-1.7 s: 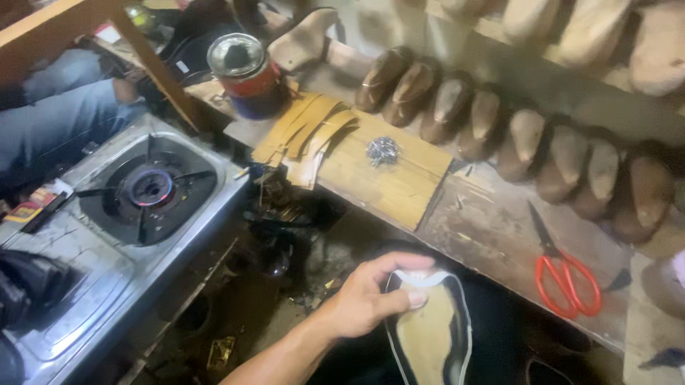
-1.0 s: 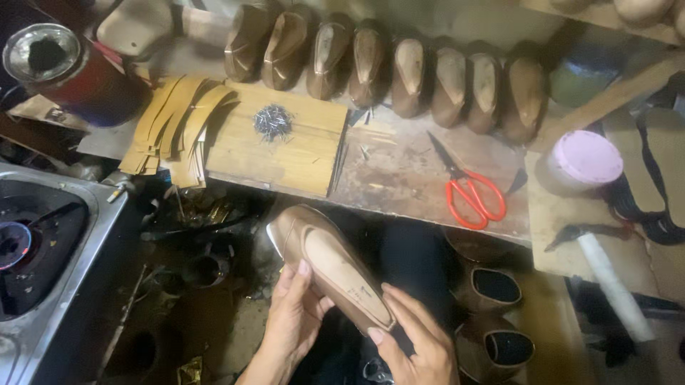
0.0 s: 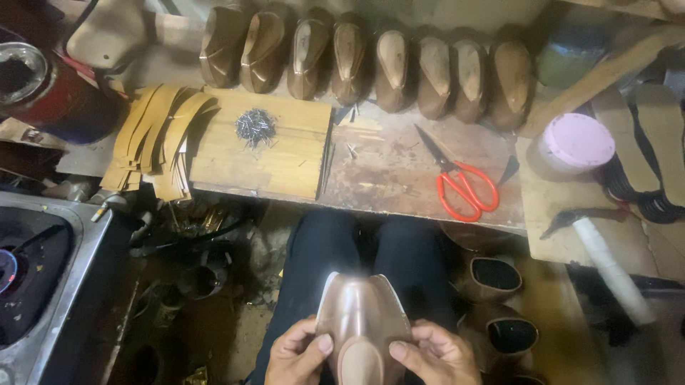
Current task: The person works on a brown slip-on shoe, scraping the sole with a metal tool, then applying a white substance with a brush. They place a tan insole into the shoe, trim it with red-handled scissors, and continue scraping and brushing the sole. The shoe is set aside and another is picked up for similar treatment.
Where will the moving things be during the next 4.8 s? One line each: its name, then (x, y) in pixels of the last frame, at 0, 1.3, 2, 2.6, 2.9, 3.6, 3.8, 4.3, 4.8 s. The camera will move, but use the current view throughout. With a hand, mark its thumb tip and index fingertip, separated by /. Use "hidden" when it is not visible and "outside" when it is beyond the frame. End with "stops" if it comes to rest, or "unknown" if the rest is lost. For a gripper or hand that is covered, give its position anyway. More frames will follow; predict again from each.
brown slip-on shoe on a last: (362, 332) (382, 327) (370, 268) (366, 272) stops
metal pincers with white-wrapped handles: hidden hidden (443, 330) (444, 309) (426, 289) (416, 276) (422, 295) (444, 280) (434, 282)
left hand: (327, 338)/(332, 326) (370, 333)/(369, 303) (398, 295)/(393, 267) (395, 289)/(390, 273) (393, 289)/(392, 273) (394, 281)/(396, 263) (390, 284)/(391, 268) (389, 289)/(390, 273) (395, 291)/(393, 275)
right hand: (400, 350)/(398, 338) (396, 374)/(394, 344) (440, 355)/(444, 342) (436, 323)/(426, 321) (431, 295)/(422, 293) (421, 287)/(424, 280) (418, 301)/(417, 300) (434, 287)/(436, 289) (432, 296)/(437, 294)

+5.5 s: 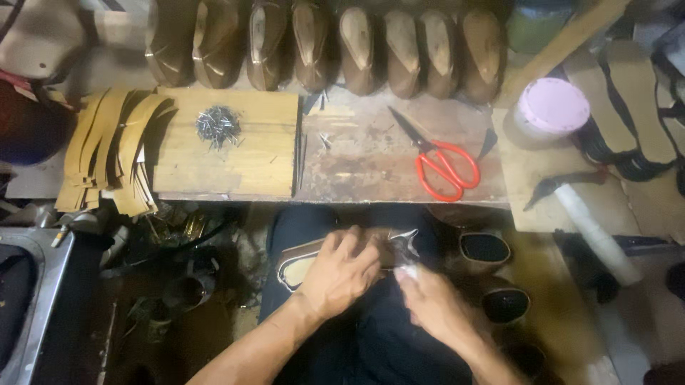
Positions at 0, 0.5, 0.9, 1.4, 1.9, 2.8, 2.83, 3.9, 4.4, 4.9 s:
brown slip-on shoe on a last: (345, 259) (346, 255) (345, 257) (333, 265) (354, 250) (356, 248) (356, 247) (354, 248) (354, 243) (352, 240)
metal pincers with white-wrapped handles: (407, 265) (461, 268) (438, 270) (435, 286) (358, 321) (349, 302) (345, 299) (364, 302) (356, 287) (379, 298)
left hand: (374, 276)/(374, 258) (380, 274)/(371, 258) (376, 272)/(371, 259) (406, 252)/(407, 227) (315, 286)/(309, 254) (316, 294)/(314, 267) (313, 291)/(311, 263) (322, 287)/(327, 257) (323, 266)/(323, 251) (321, 275)/(320, 250)
right hand: (403, 280)/(406, 295) (446, 261)/(429, 262) (430, 264)/(417, 266) (425, 289)/(412, 294) (357, 326)/(349, 322) (346, 312)/(349, 293) (342, 307)/(346, 292) (368, 313)/(365, 306) (366, 303)/(370, 300) (374, 306)/(371, 296)

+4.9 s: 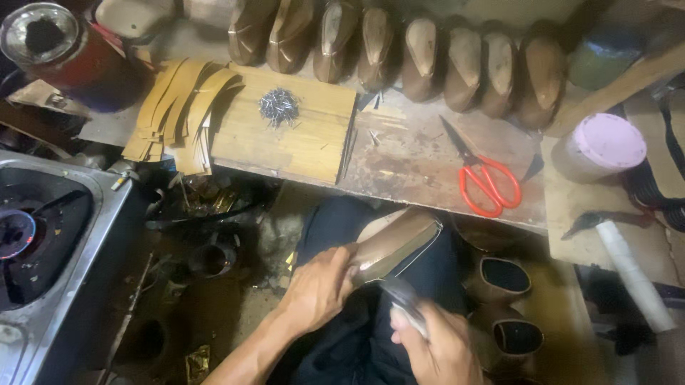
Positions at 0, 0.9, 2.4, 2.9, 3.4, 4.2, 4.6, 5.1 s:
brown slip-on shoe on a last: (385, 246) (397, 298) (378, 300) (383, 289) (398, 311) (403, 322) (411, 335) (404, 330)
metal pincers with white-wrapped handles: (405, 307) (481, 283) (441, 316) (429, 303) (447, 312) (438, 308) (467, 314) (444, 315)
left hand: (349, 274)/(352, 249) (328, 307)/(343, 276) (384, 265)/(382, 236) (395, 268)/(394, 239) (405, 294)/(409, 250) (417, 280)/(416, 253) (436, 300)/(428, 263) (422, 286)/(421, 258)
right hand: (399, 314)/(396, 304) (486, 289)/(475, 280) (433, 326)/(432, 310) (415, 309)/(415, 291) (445, 319)/(435, 310) (438, 319)/(441, 282) (472, 331)/(464, 289) (443, 327)/(447, 289)

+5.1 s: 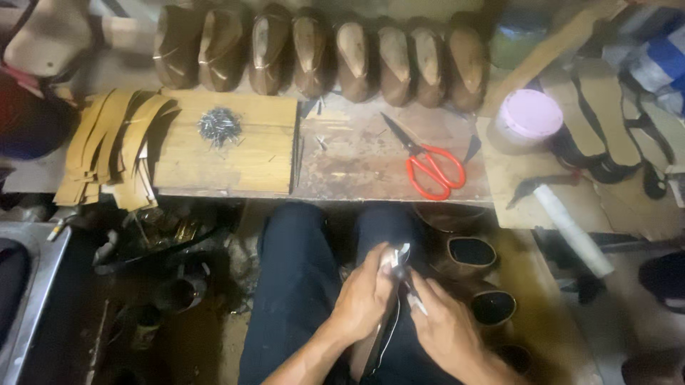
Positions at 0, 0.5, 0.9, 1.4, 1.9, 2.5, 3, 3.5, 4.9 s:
brown slip-on shoe on a last: (377, 315) (378, 314) (379, 316) (380, 322) (386, 327) (380, 323) (389, 326) stops
metal pincers with white-wrapped handles: (412, 293) (414, 290) (422, 289) (416, 275) (427, 328) (411, 301) (423, 297) (431, 302) (427, 321)
left hand: (386, 269)/(383, 244) (387, 262)/(386, 240) (383, 268)/(386, 247) (386, 283)/(387, 254) (397, 293)/(392, 257) (390, 275)/(394, 253) (401, 282)/(399, 257) (407, 292)/(402, 259) (400, 308)/(397, 269)
right hand: (413, 304)/(411, 269) (413, 298)/(411, 257) (412, 291)/(414, 272) (403, 275)/(403, 250) (423, 329)/(410, 310) (412, 312)/(415, 277) (434, 318)/(428, 283) (430, 318)/(422, 291) (425, 338)/(419, 304)

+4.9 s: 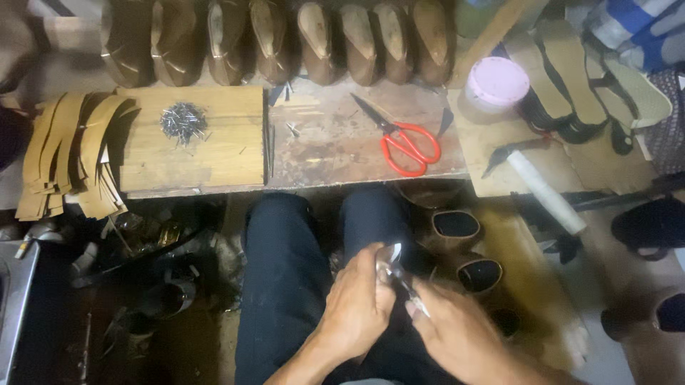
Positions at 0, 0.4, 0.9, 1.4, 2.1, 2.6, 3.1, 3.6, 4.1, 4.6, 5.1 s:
brown slip-on shoe on a last: (375, 299) (374, 303) (359, 311) (345, 299) (352, 282) (350, 280) (347, 278) (346, 270) stops
metal pincers with white-wrapped handles: (410, 291) (408, 294) (383, 304) (381, 321) hidden hidden hidden hidden hidden hidden hidden
hammer with white-wrapped handle: (539, 187) (539, 187) (539, 187) (539, 187) (521, 165) (400, 225) (445, 213) (382, 204) (424, 217) (433, 235) (355, 242)
left hand: (382, 281)/(377, 244) (382, 293)/(375, 248) (359, 269)/(365, 252) (327, 250)/(330, 235) (344, 240)/(344, 217) (343, 242)/(347, 223) (344, 239)/(347, 221) (312, 205)/(353, 212) (309, 207)/(355, 216) (307, 204)/(354, 211) (300, 205)/(350, 211)
right hand: (410, 308)/(402, 276) (412, 310)/(411, 300) (388, 321)/(388, 299) (394, 347)/(390, 294) (513, 173)/(520, 149) (392, 235)/(396, 234) (410, 230)/(402, 230) (385, 234)/(383, 214) (398, 267)/(392, 248) (420, 269)/(410, 237) (362, 260)/(362, 234)

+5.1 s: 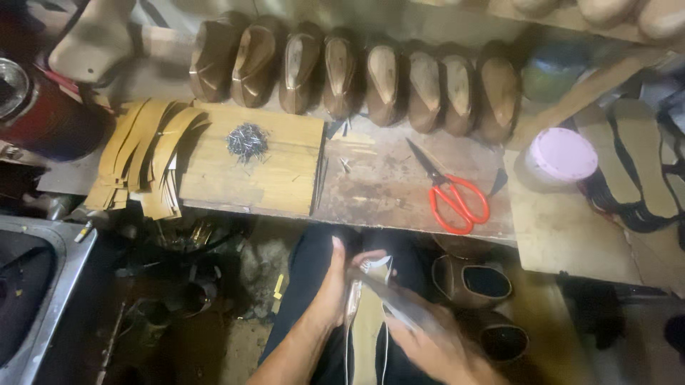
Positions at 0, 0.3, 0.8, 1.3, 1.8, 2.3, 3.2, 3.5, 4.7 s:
brown slip-on shoe on a last: (368, 321) (369, 324) (368, 324) (369, 323) (367, 327) (364, 333) (372, 352) (378, 354) (360, 312)
metal pincers with white-wrapped handles: hidden hidden hidden hidden hidden hidden (471, 377) (419, 379) (332, 168)
hammer with white-wrapped handle: (394, 306) (452, 366) (397, 301) (409, 302) (474, 291) (561, 235) (576, 257) stops
left hand: (336, 243)/(383, 256) (336, 242)/(387, 255) (341, 242)/(386, 255) (343, 239)/(385, 252) (360, 250)/(383, 248) (378, 282)/(369, 272) (375, 316)/(379, 284) (370, 305)/(387, 289) (352, 253)/(366, 260)
right hand: (391, 316)/(395, 288) (432, 359)/(435, 317) (397, 318)/(402, 286) (403, 316)/(407, 295) (459, 304)/(470, 282) (557, 251)/(567, 225) outside/(432, 348) outside (351, 185)/(346, 177)

